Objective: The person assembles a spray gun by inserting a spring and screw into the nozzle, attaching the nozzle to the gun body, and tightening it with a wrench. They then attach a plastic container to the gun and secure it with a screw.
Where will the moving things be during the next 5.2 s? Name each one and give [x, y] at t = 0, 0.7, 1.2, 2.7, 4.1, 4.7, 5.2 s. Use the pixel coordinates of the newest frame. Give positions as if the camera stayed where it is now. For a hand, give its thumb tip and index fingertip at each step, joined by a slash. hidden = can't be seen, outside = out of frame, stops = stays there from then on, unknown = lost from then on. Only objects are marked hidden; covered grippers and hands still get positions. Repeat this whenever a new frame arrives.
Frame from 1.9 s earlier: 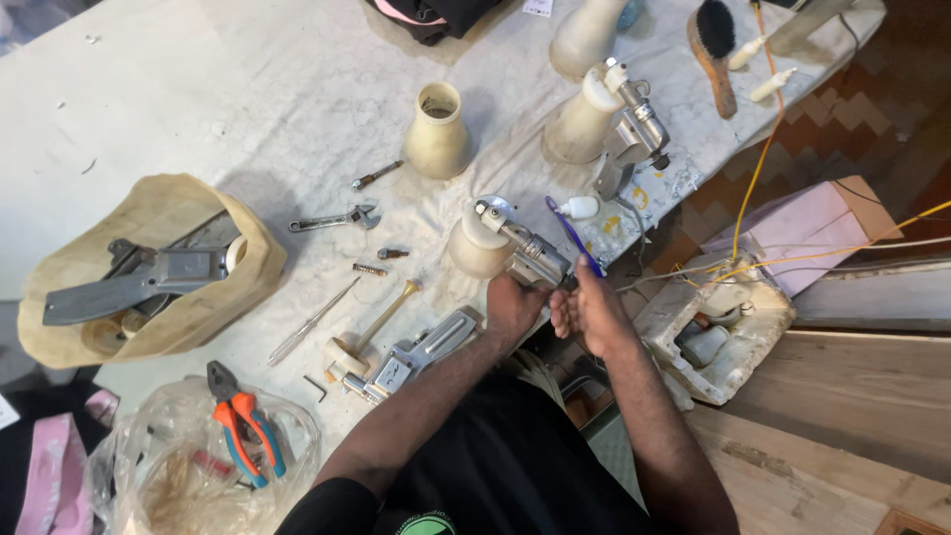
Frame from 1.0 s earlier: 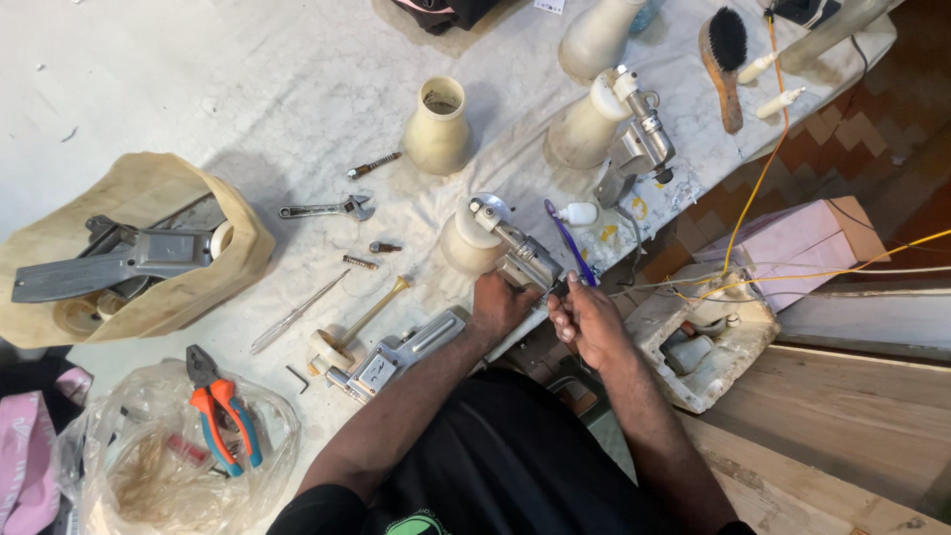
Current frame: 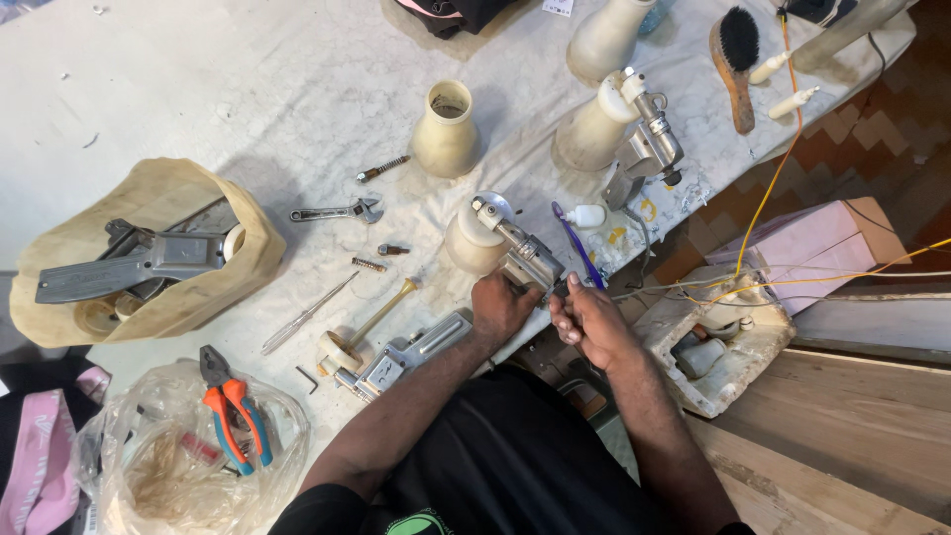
left hand: [540, 289]/[524, 277] [540, 286]/[516, 270] [542, 287]/[519, 269] [545, 288]/[519, 270] [543, 290]/[514, 274] [545, 288]/[514, 275] [379, 354]/[363, 336]
right hand: [574, 273]/[555, 306] [548, 297]/[572, 279] [560, 291]/[569, 292] [549, 295]/[577, 280] [565, 288]/[566, 301] [554, 299]/[574, 289] [502, 274]/[508, 259]

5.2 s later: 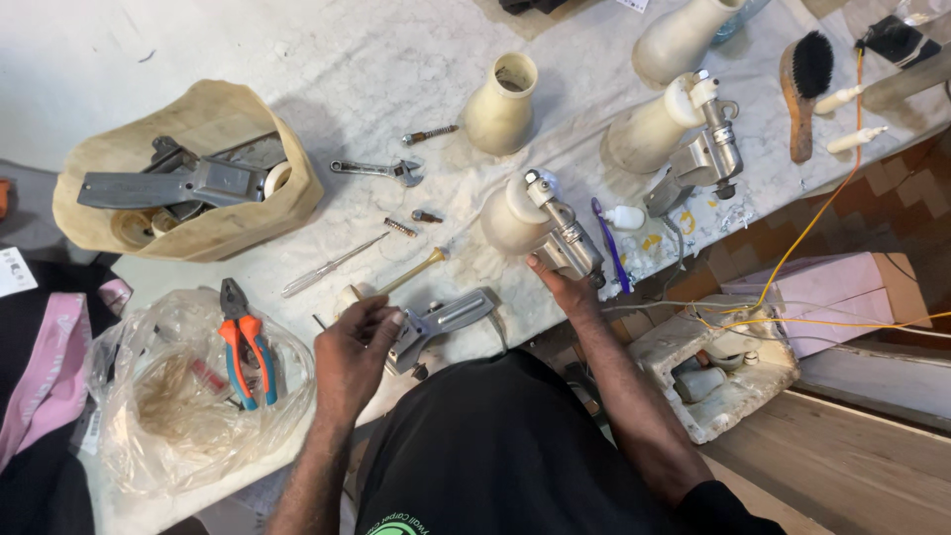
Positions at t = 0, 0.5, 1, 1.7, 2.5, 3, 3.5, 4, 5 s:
silver spray gun with white plastic bottle: [548, 227] [623, 390] [637, 336] [669, 335] stops
left hand: [400, 317]/[386, 297] [301, 348]/[298, 342] [300, 377]/[297, 374] [294, 386]/[295, 374] stops
right hand: [529, 262]/[537, 248] [623, 423]/[643, 397] [623, 355]/[657, 345] [660, 347]/[687, 336] [675, 343]/[692, 327] [679, 346]/[698, 329] [679, 348]/[697, 331] [679, 349]/[698, 333] [678, 344]/[690, 327]

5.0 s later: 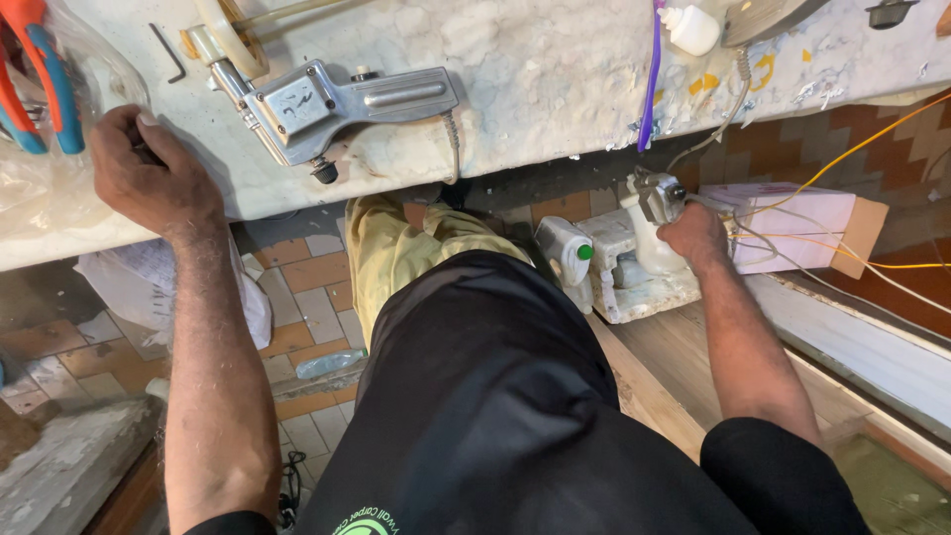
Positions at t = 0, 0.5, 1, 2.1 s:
silver spray gun with white plastic bottle: [655, 217] [706, 262] [664, 243] [654, 232]
right hand: [656, 229]/[676, 215] [707, 293]/[739, 274] [676, 267]/[694, 246] [655, 249]/[680, 233]

